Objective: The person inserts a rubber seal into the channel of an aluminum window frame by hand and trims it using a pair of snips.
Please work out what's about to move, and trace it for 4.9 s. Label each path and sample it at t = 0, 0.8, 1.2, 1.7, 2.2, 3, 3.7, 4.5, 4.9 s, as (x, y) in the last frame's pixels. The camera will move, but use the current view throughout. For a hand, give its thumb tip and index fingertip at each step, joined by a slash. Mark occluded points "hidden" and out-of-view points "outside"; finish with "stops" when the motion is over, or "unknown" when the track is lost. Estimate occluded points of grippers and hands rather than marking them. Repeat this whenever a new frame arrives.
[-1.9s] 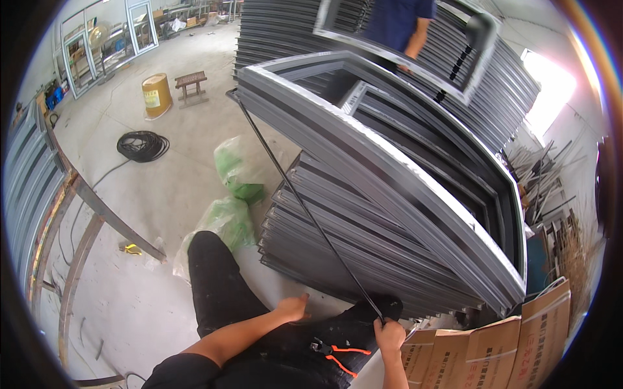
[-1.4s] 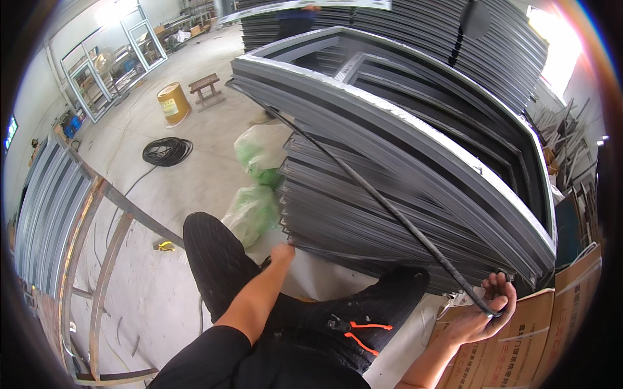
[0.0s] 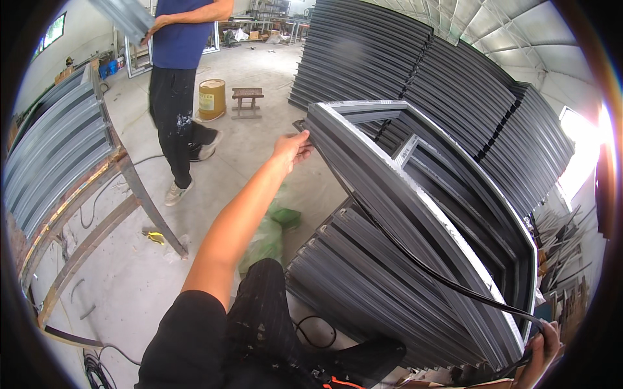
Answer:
grey aluminum window frame: (428, 194) (427, 195) (427, 196) (425, 195) (425, 196) (420, 193) (424, 197) (427, 202) (432, 210)
black rubber seal strip: (414, 260) (421, 252) (422, 260) (416, 259) (419, 250) (411, 248) (411, 256) (423, 275) (429, 287)
left hand: (307, 129)/(308, 138) (308, 134)/(308, 141) (309, 136)/(309, 144) (318, 144)/(317, 150) (328, 155)/(327, 162) (340, 185)/(345, 175) (375, 226)/(375, 210) (403, 258)/(409, 249) (414, 274)/(422, 265)
right hand: (539, 335)/(542, 324) (527, 336)/(524, 329) (521, 341)/(526, 331) (525, 345)/(516, 343) (515, 328)/(515, 322) (514, 331)/(515, 326) (510, 330)/(512, 323) (492, 341)/(502, 329) (480, 347)/(486, 342)

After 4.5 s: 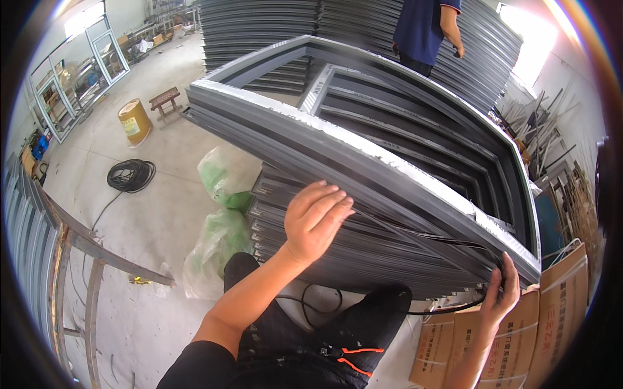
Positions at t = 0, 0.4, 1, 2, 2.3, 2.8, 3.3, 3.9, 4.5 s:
grey aluminum window frame: (365, 131) (378, 139) (397, 147) (414, 154) (407, 148) (400, 148) (414, 189) (414, 189) (414, 183)
black rubber seal strip: (385, 224) (398, 234) (408, 234) (452, 258) (449, 258) (414, 250) (323, 226) (374, 295) (402, 297)
left hand: (353, 211)/(351, 201) (373, 226)/(376, 215) (380, 228)/(380, 223) (432, 262)/(441, 253) (411, 251)/(423, 243) (377, 196)/(344, 158) (308, 226)/(313, 219) (367, 358)/(367, 358) (333, 173)/(338, 193)
right hand: (500, 270)/(507, 254) (489, 277)/(494, 271) (490, 269)/(497, 269) (482, 277)/(487, 275) (494, 282)/(499, 281) (515, 271)/(523, 256) outside/(298, 380) (330, 376)/(349, 359) outside

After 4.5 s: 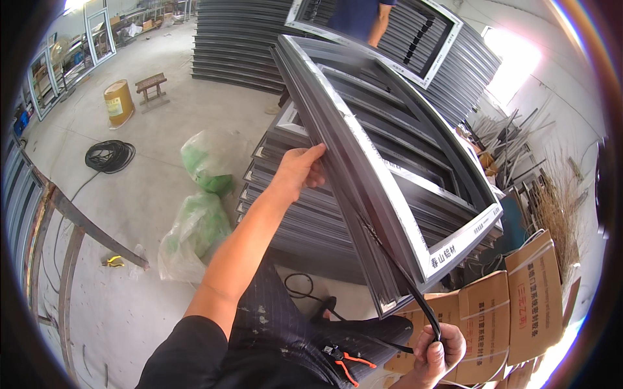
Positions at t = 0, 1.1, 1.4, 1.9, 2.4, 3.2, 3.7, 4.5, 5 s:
grey aluminum window frame: (385, 156) (391, 169) (394, 175) (392, 173) (401, 181) (414, 180) stops
black rubber seal strip: (380, 248) (356, 275) (355, 291) (347, 279) (354, 315) (354, 306) (286, 276) (332, 276) (326, 276)
orange-handled snips: (344, 360) (344, 360) (344, 360) (344, 360) (344, 360) (344, 360) (344, 360) (344, 360) (337, 345)
left hand: (319, 145)/(321, 164) (338, 206)/(339, 234) (346, 236)/(350, 262) (308, 159)/(316, 185) (356, 283)/(357, 301) (354, 270)/(357, 292) (294, 234)/(313, 244) (318, 296)/(320, 291) (323, 285)/(322, 298)
right hand: (437, 348)/(429, 329) (397, 348)/(398, 341) (387, 346)/(394, 339) (380, 343)/(389, 339) (378, 343)/(389, 337) (461, 215)/(460, 221) (454, 232)/(449, 255) (370, 328)/(374, 320) (325, 351)/(332, 338)

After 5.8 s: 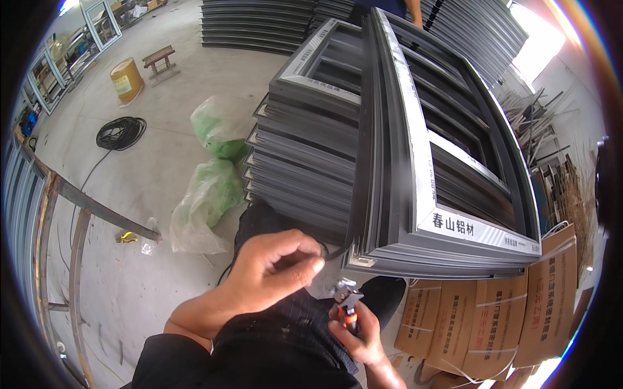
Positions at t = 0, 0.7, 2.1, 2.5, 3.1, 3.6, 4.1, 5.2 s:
black rubber seal strip: (338, 253) (334, 251) (340, 258) (339, 258) (319, 285) (322, 287) (370, 275) (381, 264)
orange-handled snips: (348, 306) (327, 292) (348, 338) (354, 339) stops
left hand: (318, 266)/(315, 263) (308, 264)/(307, 253) (321, 275)/(326, 252) (334, 274)/(342, 249) (350, 234)/(346, 249) (350, 245)/(345, 260) (325, 262)/(348, 258) (349, 267)/(358, 258)
right hand: (330, 325)/(335, 305) (310, 304)/(323, 278) (339, 346)/(356, 332) (303, 328)/(326, 299) (293, 327)/(282, 311) (307, 323)/(299, 309) (395, 291)/(402, 273) (402, 286)/(398, 265)

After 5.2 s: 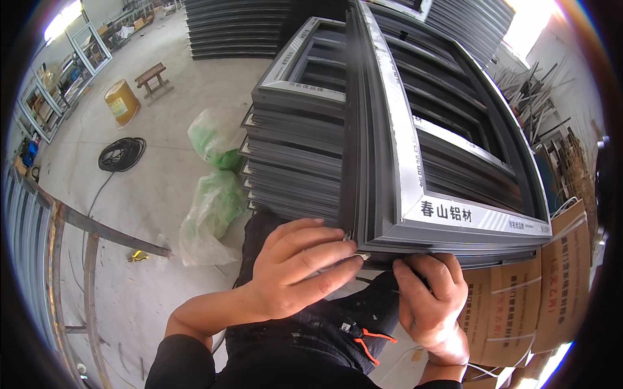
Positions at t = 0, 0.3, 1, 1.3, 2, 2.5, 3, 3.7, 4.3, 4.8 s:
grey aluminum window frame: (443, 136) (445, 137) (435, 134) (420, 115) (418, 112) stops
black rubber seal strip: (380, 265) (376, 267) (369, 247) (377, 240) (396, 216) (397, 210) (409, 215) (374, 210) (374, 200) (377, 210)
orange-handled snips: (363, 336) (363, 336) (363, 336) (363, 336) (363, 336) (363, 336) (363, 336) (363, 336) (357, 337) (389, 317)
left hand: (346, 271)/(353, 262) (350, 269)/(355, 260) (330, 240)/(335, 240) (278, 185)/(279, 178) (279, 186)/(279, 178) (274, 185)/(272, 176) (307, 222)/(306, 210) (415, 298)/(431, 296) (406, 281)/(415, 284) (411, 287)/(417, 286)
right hand: (404, 286)/(398, 265) (404, 286)/(399, 263) (401, 278)/(401, 258) (445, 290)/(445, 277) (472, 245)/(477, 235) (467, 244)/(475, 236) (454, 269)/(462, 263) (428, 302)/(439, 295) (350, 346)/(361, 329) (383, 321)/(376, 306)

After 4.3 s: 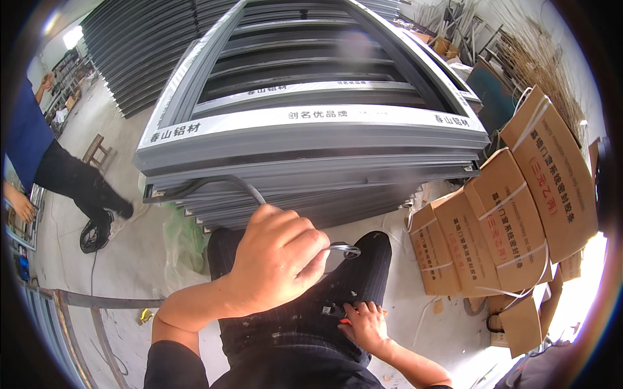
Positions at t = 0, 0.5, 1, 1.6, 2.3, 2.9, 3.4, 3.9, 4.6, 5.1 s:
grey aluminum window frame: (310, 78) (310, 78) (310, 78) (310, 78) (310, 78) (310, 78) (306, 83) (307, 89) (307, 85) (308, 93)
black rubber seal strip: (238, 183) (239, 191) (237, 192) (235, 186) (239, 177) (193, 187) (249, 205) (247, 184) (249, 187) (255, 190)
orange-handled snips: (346, 316) (340, 291) (346, 273) (347, 273) (371, 265) (349, 328) (337, 322) stops
left hand: (319, 249)/(321, 250) (326, 254)/(325, 251) (321, 269)/(317, 262) (318, 262)/(311, 254) (333, 249)/(329, 240) (254, 211)/(233, 191) (211, 200)/(199, 194) (210, 199)/(201, 198) (231, 201)/(224, 194) (248, 204)/(241, 195)
right hand: (342, 327)/(346, 307) (333, 295)/(321, 282) (323, 274)/(331, 257) (331, 279)/(344, 248) (359, 276)/(372, 274) (346, 306)/(352, 292) (284, 241)/(285, 218) (320, 206)/(302, 183) (292, 209)/(273, 185) (275, 208)/(263, 189)

